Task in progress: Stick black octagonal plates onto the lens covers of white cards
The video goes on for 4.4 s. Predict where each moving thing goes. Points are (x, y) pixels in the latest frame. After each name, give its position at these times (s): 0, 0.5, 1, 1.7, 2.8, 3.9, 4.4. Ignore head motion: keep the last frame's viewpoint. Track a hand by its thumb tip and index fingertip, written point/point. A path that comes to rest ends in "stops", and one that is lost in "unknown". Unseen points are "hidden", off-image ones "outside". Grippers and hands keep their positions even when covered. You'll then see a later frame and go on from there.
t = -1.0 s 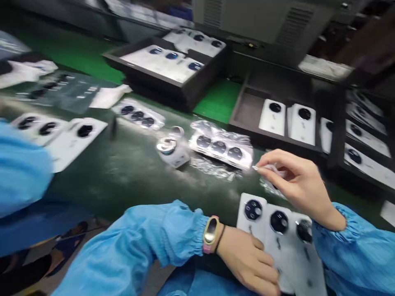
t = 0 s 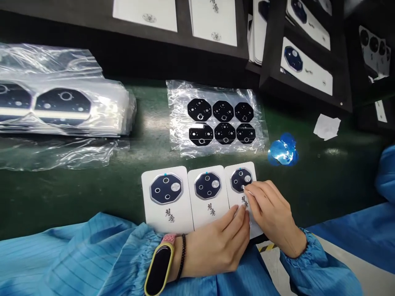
small white wipe: (244, 188) (243, 189) (261, 195) hidden hidden hidden hidden
left hand: (245, 241)/(250, 222) (245, 240)/(250, 223) (244, 241)/(249, 222) (238, 166)/(241, 170) (244, 176)/(245, 182) (251, 164)/(248, 173) (246, 163)/(242, 177)
right hand: (249, 190)/(240, 189) (251, 195)/(240, 189) (260, 194)/(250, 195) (214, 269)/(211, 271) (214, 262)/(206, 259) (211, 260)/(207, 255) (208, 261)/(205, 253)

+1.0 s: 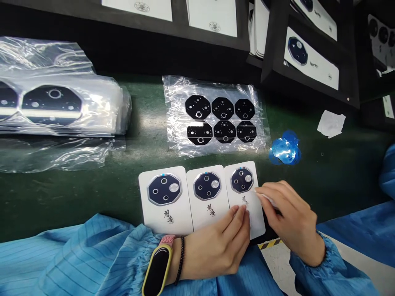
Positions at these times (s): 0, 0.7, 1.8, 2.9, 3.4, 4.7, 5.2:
left hand: (245, 242)/(249, 223) (238, 166)/(241, 170) (245, 176)/(246, 182) (252, 164)/(249, 173) (247, 162)/(242, 177) (248, 165)/(249, 181) (255, 168)/(253, 177)
right hand: (261, 195)/(250, 196) (213, 273)/(210, 274) (213, 264)/(205, 261) (211, 262)/(206, 257) (207, 263)/(205, 254) unknown

